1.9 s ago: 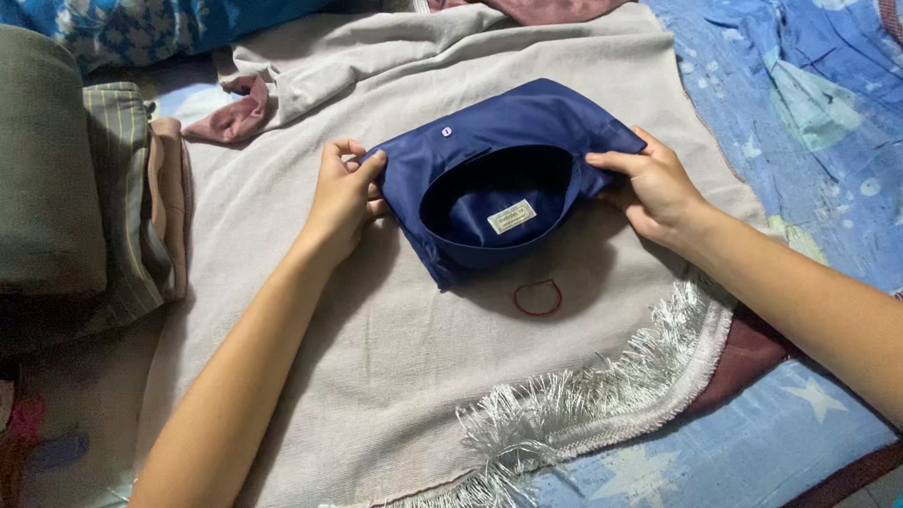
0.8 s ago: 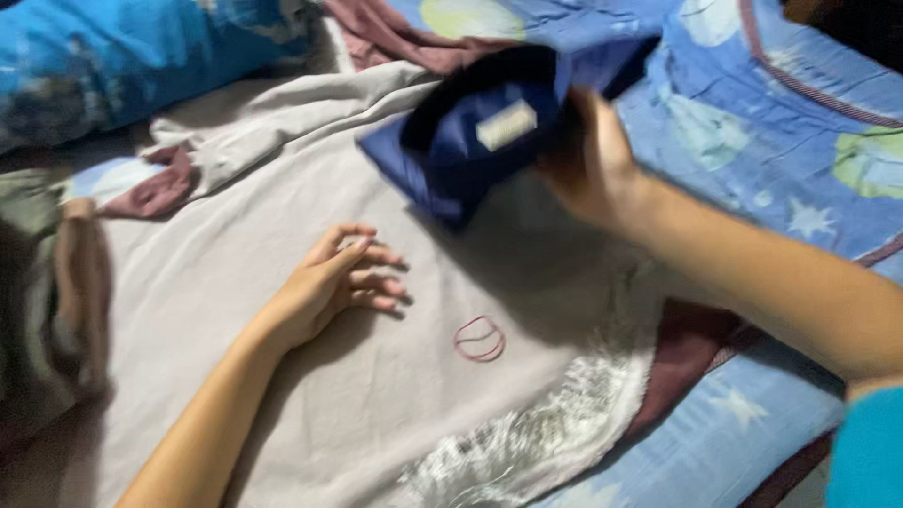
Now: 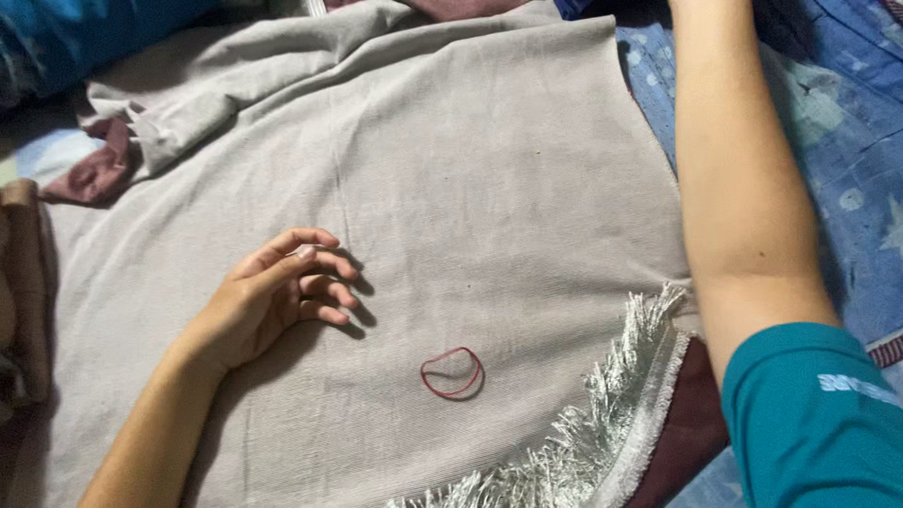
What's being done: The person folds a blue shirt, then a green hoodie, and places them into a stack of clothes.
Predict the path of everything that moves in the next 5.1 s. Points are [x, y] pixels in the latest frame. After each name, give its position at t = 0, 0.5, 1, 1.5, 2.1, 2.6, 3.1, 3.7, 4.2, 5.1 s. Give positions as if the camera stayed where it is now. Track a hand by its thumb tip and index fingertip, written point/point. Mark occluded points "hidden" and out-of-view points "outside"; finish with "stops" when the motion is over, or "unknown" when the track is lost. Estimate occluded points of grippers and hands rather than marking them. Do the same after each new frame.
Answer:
folded navy blue shirt: [569, 43] outside stops
olive green hoodie: outside outside outside outside outside outside outside [352, 325] [367, 344] [459, 285]
left hand: [310, 252]/[335, 246] [266, 243]/[249, 210] [258, 243]/[242, 212] [185, 457]/[171, 395] outside outside outside [143, 453]/[151, 418] [267, 301]/[260, 268] [239, 291]/[215, 296]

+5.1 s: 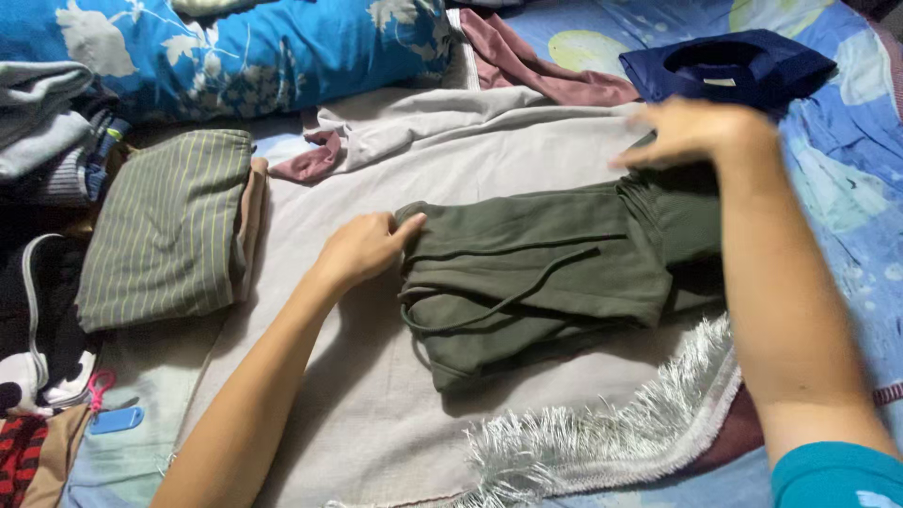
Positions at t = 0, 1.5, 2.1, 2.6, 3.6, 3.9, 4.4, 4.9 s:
olive green hoodie: [550, 268] [515, 271] [578, 268] [570, 270] [552, 277] [543, 282] [509, 280] [432, 287]
left hand: [419, 220]/[391, 228] [517, 314]/[528, 260] [521, 311]/[530, 258] [524, 307]/[528, 267] [382, 308]/[352, 261] [337, 320]/[345, 266] [207, 320]/[288, 252] [215, 217]/[219, 176]
right hand: [613, 165]/[623, 133] [553, 233]/[588, 240] [779, 209]/[764, 194] [559, 266]/[596, 248] [511, 222]/[509, 204] stops

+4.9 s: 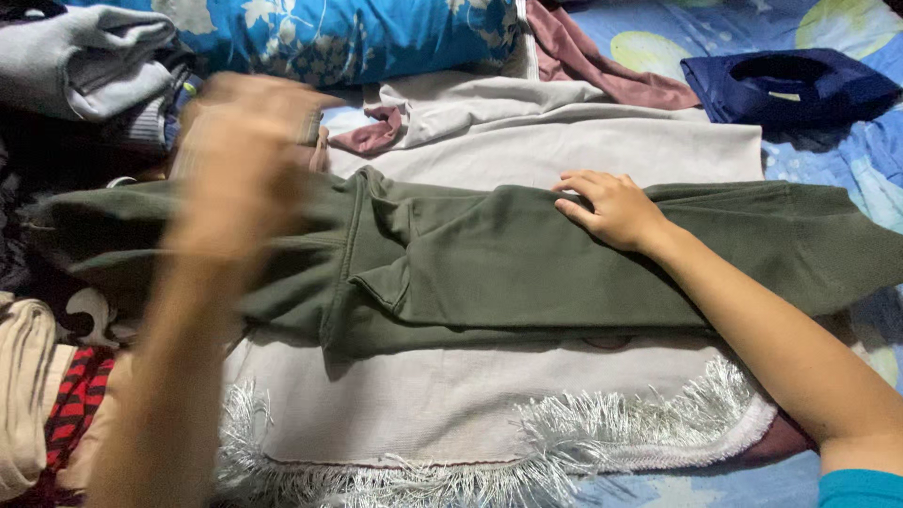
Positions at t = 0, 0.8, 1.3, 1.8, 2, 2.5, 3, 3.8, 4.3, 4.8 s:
olive green hoodie: [487, 261] [485, 256] [485, 256] [493, 258] [496, 255] [527, 263] [558, 265] [622, 351] [580, 328] [580, 317]
left hand: [291, 167]/[302, 127] [503, 276]/[510, 231] [503, 276]/[503, 236] [490, 259]/[465, 194] [493, 260]/[470, 195] [511, 240]/[498, 223] [511, 239]/[505, 220] [526, 441]/[544, 420] [507, 297]/[556, 271] [466, 254]/[500, 227]
right hand: [560, 208]/[559, 190] [550, 208]/[549, 185] [512, 238]/[498, 200] [520, 245]/[499, 191] [518, 240]/[512, 174] [651, 238]/[664, 210] [781, 225]/[804, 216] outside [765, 299]/[732, 251] [830, 257]/[789, 244]

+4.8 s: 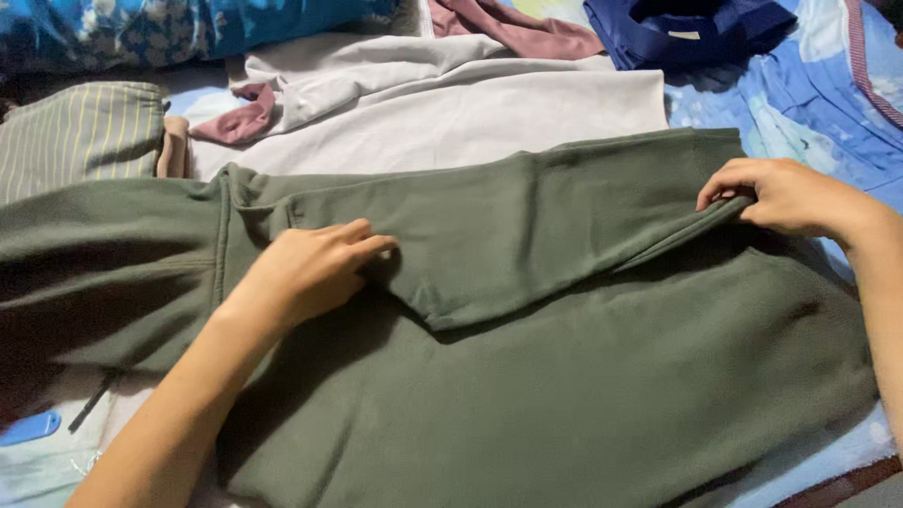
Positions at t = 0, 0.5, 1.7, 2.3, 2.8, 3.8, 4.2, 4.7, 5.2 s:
olive green hoodie: [494, 325] [493, 278] [496, 274] [496, 268] [497, 260] [487, 259] [477, 272] [459, 281] [455, 278]
left hand: [354, 275]/[389, 237] [316, 89]/[312, 55] [401, 177]/[392, 139] [393, 177]/[411, 139] [523, 140]/[524, 112] [480, 134]/[478, 100] [360, 158]/[350, 121] [361, 163]/[349, 126] [392, 328]/[394, 272]
right hand: [743, 217]/[705, 207] [697, 38]/[689, 33] [668, 79]/[675, 44] [684, 58]/[706, 47] [567, 110]/[569, 80] [540, 135]/[532, 104] [512, 161]/[498, 132] [539, 150]/[534, 108] [625, 207]/[619, 165]

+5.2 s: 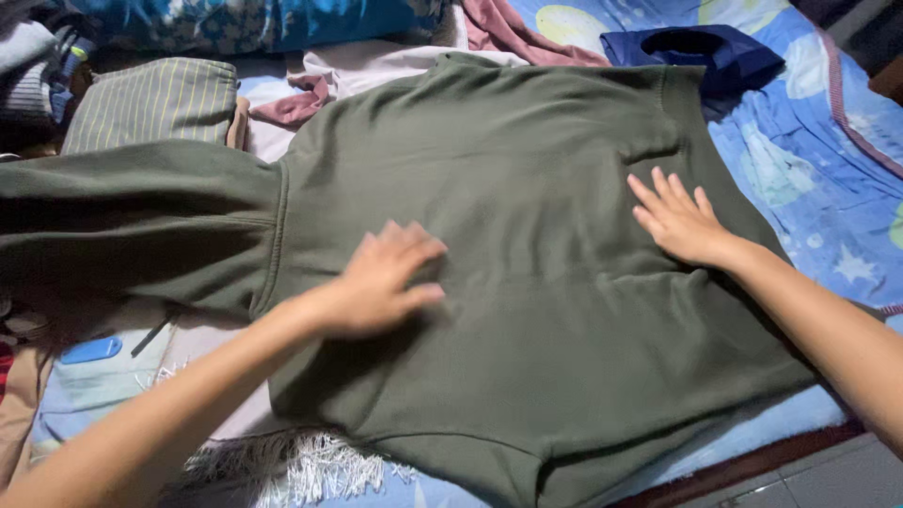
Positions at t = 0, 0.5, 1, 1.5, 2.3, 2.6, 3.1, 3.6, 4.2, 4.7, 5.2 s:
olive green hoodie: [487, 261] [502, 249] [490, 231] [479, 228] [488, 232] [472, 219] [477, 218] [491, 201] [468, 195] [454, 180] [451, 192]
left hand: [436, 292]/[439, 247] [527, 396]/[518, 372] [480, 323]/[525, 283] [547, 370]/[552, 301] [494, 300]/[483, 250] [496, 316]/[495, 257] [449, 310]/[434, 300] [423, 152]/[405, 147] [457, 187]/[444, 180] [478, 247]/[473, 214] [294, 94]/[285, 73]
right hand: [637, 214]/[633, 179] [765, 396]/[704, 339] [715, 265]/[730, 272] [658, 257]/[665, 257] [699, 249]/[701, 230] [731, 274]/[708, 245] [753, 262]/[729, 236] [723, 154]/[716, 133] [671, 130]/[686, 129] [627, 119]/[640, 113] unknown

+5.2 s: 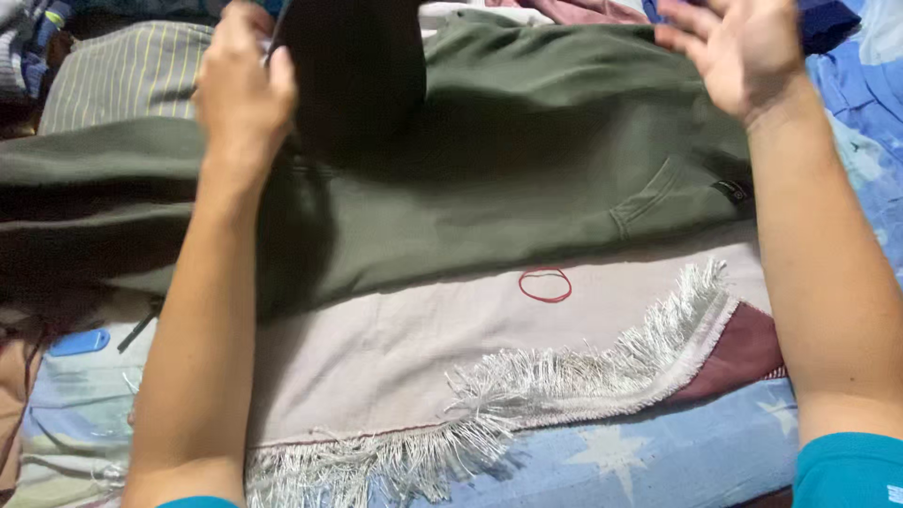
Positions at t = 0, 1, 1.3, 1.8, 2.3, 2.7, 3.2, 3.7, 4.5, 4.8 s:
olive green hoodie: [473, 162] [484, 159] [476, 166] [487, 163] [488, 164] [454, 176] [454, 176] [454, 176] [461, 194] [451, 186]
left hand: [288, 57]/[277, 32] [358, 130]/[326, 73] [511, 274]/[530, 216] [424, 277]/[518, 228] [409, 279]/[469, 233] [265, 289]/[333, 237] [259, 324]/[314, 250] [309, 277]/[317, 228] [399, 204]/[395, 191] [417, 231]/[430, 201]

